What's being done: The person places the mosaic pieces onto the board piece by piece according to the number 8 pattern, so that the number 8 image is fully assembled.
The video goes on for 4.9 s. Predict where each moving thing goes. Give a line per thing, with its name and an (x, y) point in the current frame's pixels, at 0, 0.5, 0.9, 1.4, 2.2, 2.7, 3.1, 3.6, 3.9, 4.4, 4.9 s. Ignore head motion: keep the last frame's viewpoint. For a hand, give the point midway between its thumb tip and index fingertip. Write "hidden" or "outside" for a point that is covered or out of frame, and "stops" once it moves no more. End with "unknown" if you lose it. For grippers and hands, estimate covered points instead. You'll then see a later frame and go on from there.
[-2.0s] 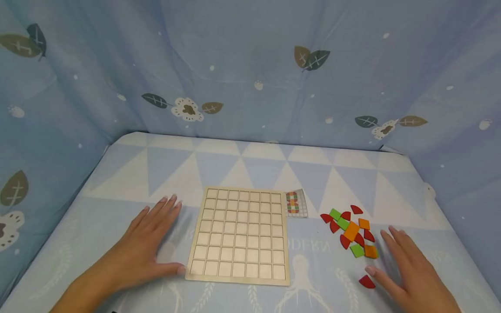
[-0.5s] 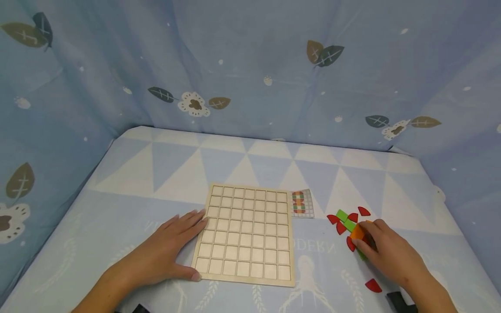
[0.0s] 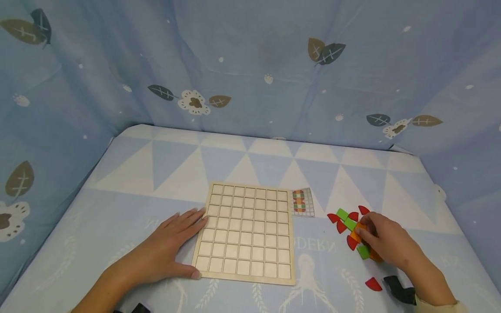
orange square tile: (359, 229) (359, 230) (359, 230) (361, 231) (323, 212) (273, 197) (254, 190) (249, 192) stops
right hand: (357, 231) (357, 232) (356, 234) (357, 234) (324, 216) (275, 198) (254, 190) (249, 189) (250, 190) (250, 195) (255, 223)

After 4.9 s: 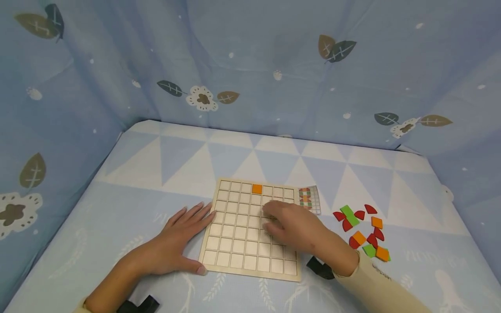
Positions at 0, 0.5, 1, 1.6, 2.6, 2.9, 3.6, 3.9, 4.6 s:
right hand: (262, 219) (293, 245) (333, 231) (344, 227) (344, 229) (344, 232) (346, 236) stops

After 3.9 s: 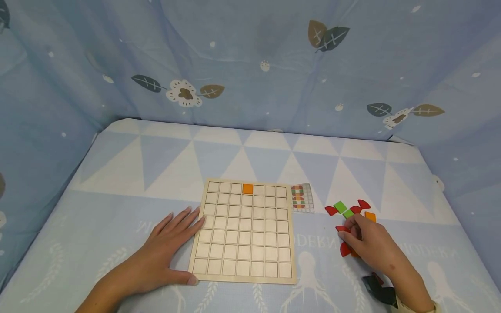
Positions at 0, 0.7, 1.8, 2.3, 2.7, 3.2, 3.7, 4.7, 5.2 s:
red quarter-circle tile: (342, 229) (341, 230) (263, 187) (258, 190) stops
right hand: (341, 234) (340, 234) (265, 189) (259, 190) (260, 190) (259, 190) (277, 203) (349, 220) (346, 218)

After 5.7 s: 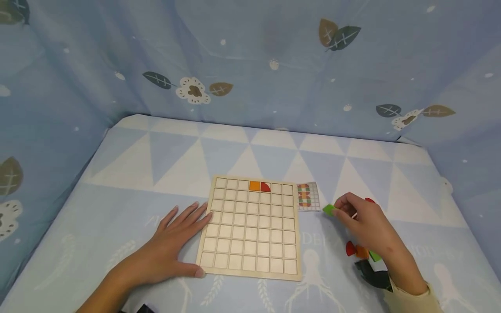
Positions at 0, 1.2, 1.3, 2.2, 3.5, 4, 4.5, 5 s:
green square tile: (330, 210) (264, 198) stops
green square tile: (376, 254) (376, 254) (376, 254) (376, 254) (376, 260) (369, 247) (366, 240) (367, 240)
orange square tile: (362, 252) (362, 252) (362, 252) (362, 252) (362, 252) (357, 242) (354, 234) (354, 234)
right hand: (331, 211) (264, 198) (264, 198) (293, 230) (371, 254) (364, 245) (363, 242) (361, 243)

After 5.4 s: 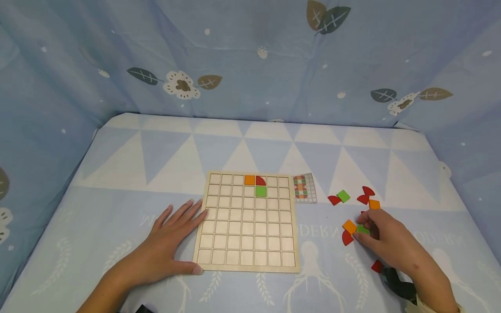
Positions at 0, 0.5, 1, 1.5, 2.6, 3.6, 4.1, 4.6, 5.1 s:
red quarter-circle tile: (347, 237) (348, 236) (350, 235) hidden (345, 231) (264, 203) (260, 201) stops
right hand: (354, 231) (341, 240) (346, 240) (347, 241) (346, 233) (267, 201) (262, 199) stops

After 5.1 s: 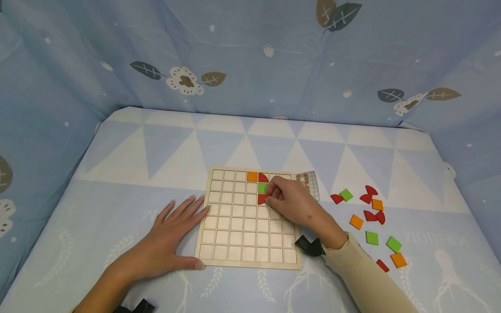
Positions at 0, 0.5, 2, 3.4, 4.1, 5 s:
red quarter-circle tile: (366, 198) (366, 198) hidden (363, 209) (359, 212) (357, 211)
orange square tile: (356, 222) (356, 222) (356, 222) (358, 230) (356, 236) (356, 236)
right hand: (265, 199) (264, 200) (344, 220) (357, 213) stops

